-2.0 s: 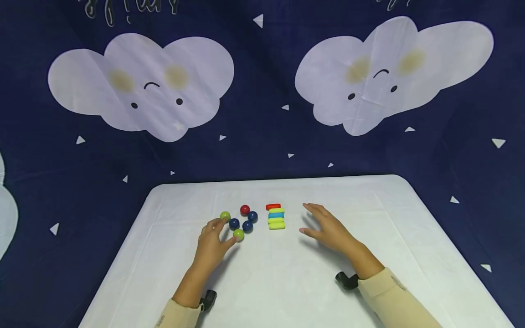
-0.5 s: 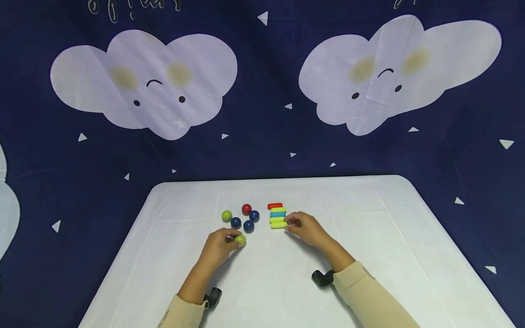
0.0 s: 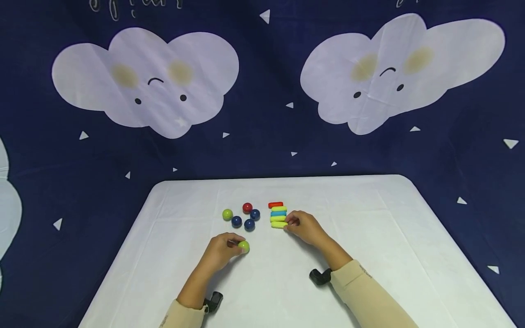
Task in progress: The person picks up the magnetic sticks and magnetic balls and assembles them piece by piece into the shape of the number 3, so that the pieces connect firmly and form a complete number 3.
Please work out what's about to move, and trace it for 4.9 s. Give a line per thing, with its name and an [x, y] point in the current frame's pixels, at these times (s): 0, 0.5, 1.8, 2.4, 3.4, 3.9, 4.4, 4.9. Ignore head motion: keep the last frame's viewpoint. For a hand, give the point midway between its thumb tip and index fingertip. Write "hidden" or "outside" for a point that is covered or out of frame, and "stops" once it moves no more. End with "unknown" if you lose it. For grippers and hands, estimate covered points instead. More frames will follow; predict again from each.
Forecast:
lime green magnetic ball: [244, 247] [248, 252] [257, 259] stops
yellow magnetic stick: [279, 225] [282, 231] [272, 260] stops
left hand: [245, 247] [250, 252] [258, 258] stops
right hand: [286, 226] [288, 233] [278, 260] [279, 262] [277, 254] [270, 240] [260, 228] [253, 225]

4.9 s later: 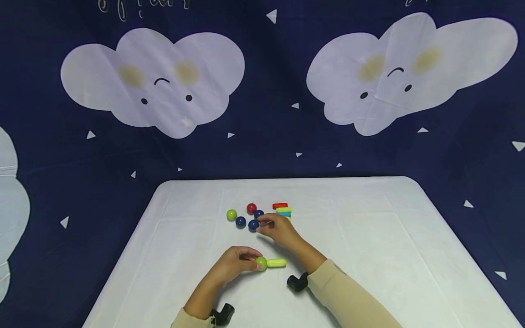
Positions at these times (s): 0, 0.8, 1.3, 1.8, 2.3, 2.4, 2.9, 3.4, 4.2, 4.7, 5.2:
dark blue magnetic ball: [253, 225] [253, 227] [256, 230] [265, 238] [277, 246] [279, 247] [290, 254] [292, 261] stops
right hand: [257, 225] [252, 226] [257, 229] [266, 237] [278, 245] [280, 247] [291, 253] [293, 260] stops

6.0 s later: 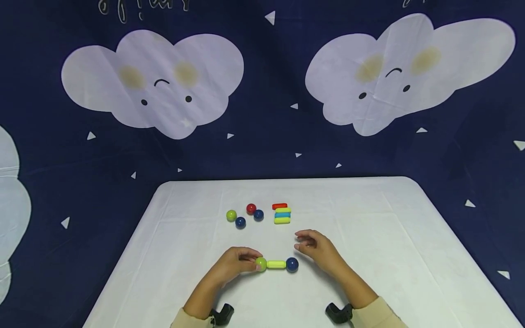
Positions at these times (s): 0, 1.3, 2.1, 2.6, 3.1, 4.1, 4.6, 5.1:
yellow magnetic stick: [282, 220] [282, 220] [282, 224] [287, 229] [292, 240] [291, 248] stops
right hand: [296, 241] [289, 222] [290, 224] [293, 227] [294, 233] [293, 244] stops

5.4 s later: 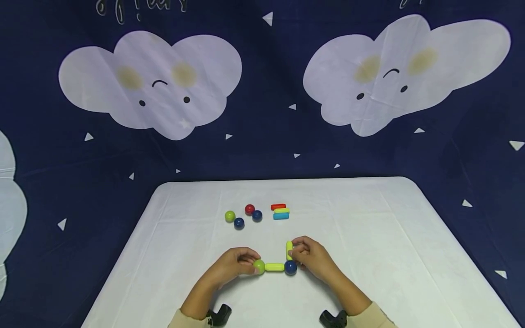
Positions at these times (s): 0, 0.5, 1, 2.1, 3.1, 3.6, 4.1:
dark blue magnetic ball: [239, 223] [239, 223] [239, 223] [240, 224] [272, 236] [282, 238] [287, 239]
left hand: [260, 266] [252, 253] [236, 235] [240, 223] [274, 236] [284, 236] [288, 238]

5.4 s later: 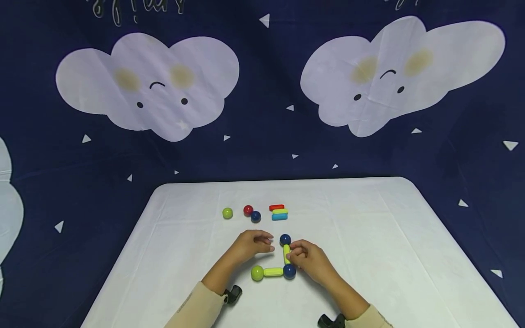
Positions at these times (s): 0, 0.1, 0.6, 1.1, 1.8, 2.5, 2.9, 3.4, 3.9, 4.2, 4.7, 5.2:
light blue magnetic stick: [280, 217] [280, 217] [280, 217] [280, 217] [280, 217] [280, 217] [280, 217] [279, 218] [284, 220] [288, 224] [286, 230] [285, 231]
left hand: [275, 244] [272, 247] [265, 267] [262, 274] [262, 274] [262, 276] [264, 277] stops
right hand: [289, 252] [289, 252] [290, 252] [291, 251] [295, 228] [287, 218] [287, 218] [286, 219] [290, 218] [292, 218] [288, 222] [287, 229]

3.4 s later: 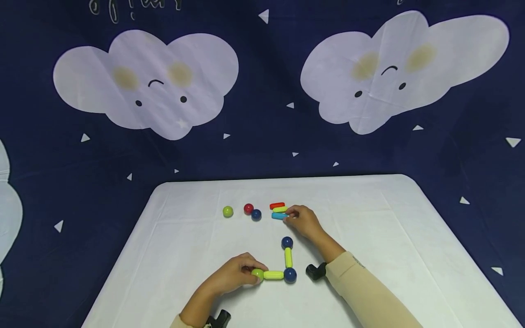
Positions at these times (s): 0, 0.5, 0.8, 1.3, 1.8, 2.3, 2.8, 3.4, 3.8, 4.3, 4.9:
light blue magnetic stick: [280, 216] [285, 218] [288, 222] [286, 228] [285, 229] stops
left hand: [265, 276] [265, 278] [265, 278] [265, 278] [266, 279] [265, 280] [265, 281] [265, 273] [257, 256] [251, 236] [252, 218]
right hand: [286, 217] [291, 216] [293, 216] [289, 220] [288, 227] stops

